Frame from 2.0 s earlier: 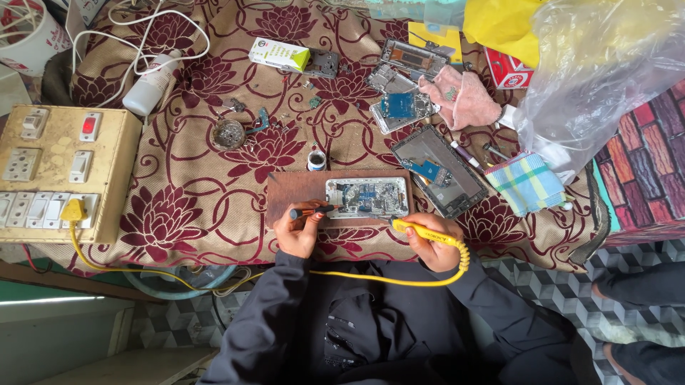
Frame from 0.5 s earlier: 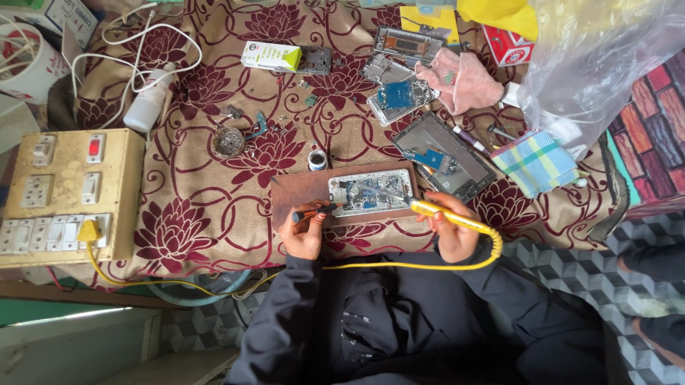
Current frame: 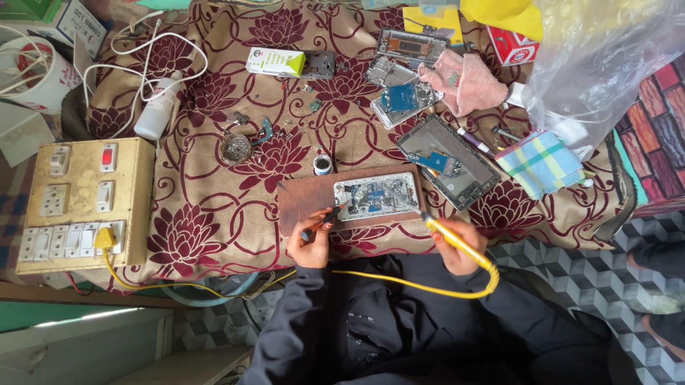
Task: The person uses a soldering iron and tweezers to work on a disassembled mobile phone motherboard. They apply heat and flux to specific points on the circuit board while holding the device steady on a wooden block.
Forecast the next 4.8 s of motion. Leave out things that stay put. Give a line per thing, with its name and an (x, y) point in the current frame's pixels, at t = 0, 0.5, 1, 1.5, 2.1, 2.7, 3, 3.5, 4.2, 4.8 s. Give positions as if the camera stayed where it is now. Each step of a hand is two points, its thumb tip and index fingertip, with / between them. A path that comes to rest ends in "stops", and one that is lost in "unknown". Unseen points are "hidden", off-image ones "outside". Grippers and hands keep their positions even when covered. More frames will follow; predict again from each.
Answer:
yellow soldering iron: (444, 232) (471, 208) (448, 218) (462, 220) (453, 222) (435, 223) (430, 223) stops
right hand: (436, 230)/(443, 218) (466, 202)/(471, 194) (439, 212)/(439, 205) (456, 214)/(458, 205) (457, 217)/(454, 212) (431, 216)/(434, 211) (425, 218)/(427, 212) stops

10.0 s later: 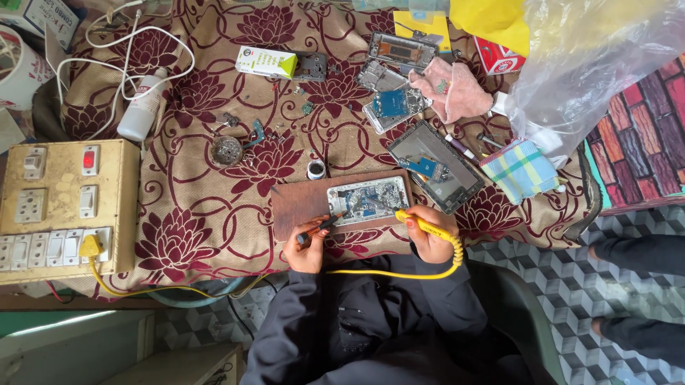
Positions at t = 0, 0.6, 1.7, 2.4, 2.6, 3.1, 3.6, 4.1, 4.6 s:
yellow soldering iron: (416, 221) (410, 225) (398, 230) (399, 226) (403, 229) (405, 227) (403, 226) (400, 226) (406, 226)
right hand: (407, 217)/(411, 209) (399, 219)/(404, 216) (386, 225)/(392, 217) (390, 223)/(394, 215) (394, 223)/(397, 216) (396, 222)/(399, 215) (392, 221)/(396, 213) (390, 221)/(393, 213) (396, 218)/(399, 212)

